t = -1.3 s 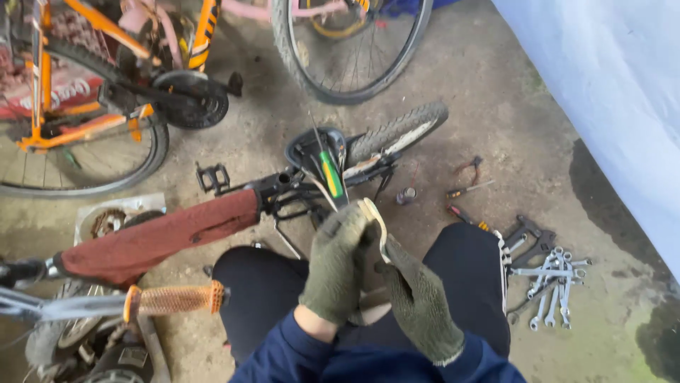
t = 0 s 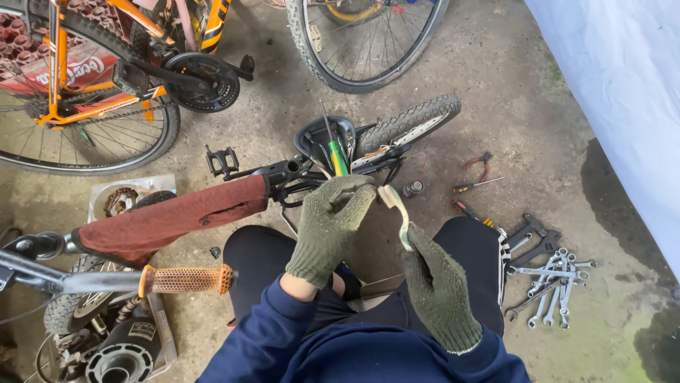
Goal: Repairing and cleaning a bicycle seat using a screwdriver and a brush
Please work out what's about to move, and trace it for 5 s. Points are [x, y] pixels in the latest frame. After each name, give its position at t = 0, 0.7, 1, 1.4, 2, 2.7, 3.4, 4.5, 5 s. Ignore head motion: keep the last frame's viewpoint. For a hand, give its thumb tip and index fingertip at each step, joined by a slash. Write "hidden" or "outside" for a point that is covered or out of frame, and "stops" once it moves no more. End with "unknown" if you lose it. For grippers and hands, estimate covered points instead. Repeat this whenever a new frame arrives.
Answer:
white and green toothbrush: [405, 218] [396, 224] [398, 224] [403, 222] [404, 226] [397, 229] [405, 225] [400, 228] [387, 226]
small metal seat clamp part: [372, 193] [378, 201] [383, 214] [389, 219] [373, 208] [382, 222] [369, 218] [362, 220] [357, 218]
left hand: [369, 200]/[370, 187] [372, 209]/[381, 196] [380, 217]/[389, 207] [377, 218]/[389, 207] [349, 206]/[361, 194] [375, 218]/[391, 215] [350, 213]/[355, 196] [370, 229]/[351, 187] [366, 227]/[352, 189]
right hand: [404, 259]/[412, 234] [398, 272]/[398, 241] [399, 272]/[401, 240] [398, 266]/[406, 239] [402, 273]/[408, 245] [394, 277]/[398, 244] [401, 270]/[410, 239] [407, 265]/[406, 235] [401, 262]/[397, 233]

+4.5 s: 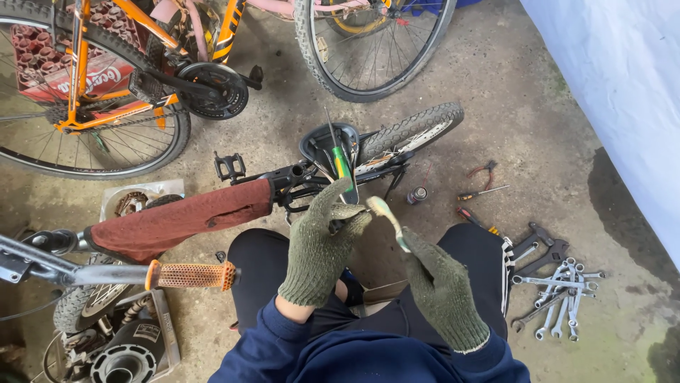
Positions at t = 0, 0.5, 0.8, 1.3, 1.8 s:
white and green toothbrush: [396, 226] [384, 224] [397, 210] [378, 226] hidden
left hand: [366, 225]/[348, 184] [363, 223]/[350, 186] [364, 217]/[350, 188] [357, 225]/[350, 214] [356, 242]/[352, 206]
right hand: [404, 262]/[402, 232] [399, 260]/[394, 231] [391, 236]/[400, 224] [379, 232]/[397, 215] [359, 247]/[352, 229]

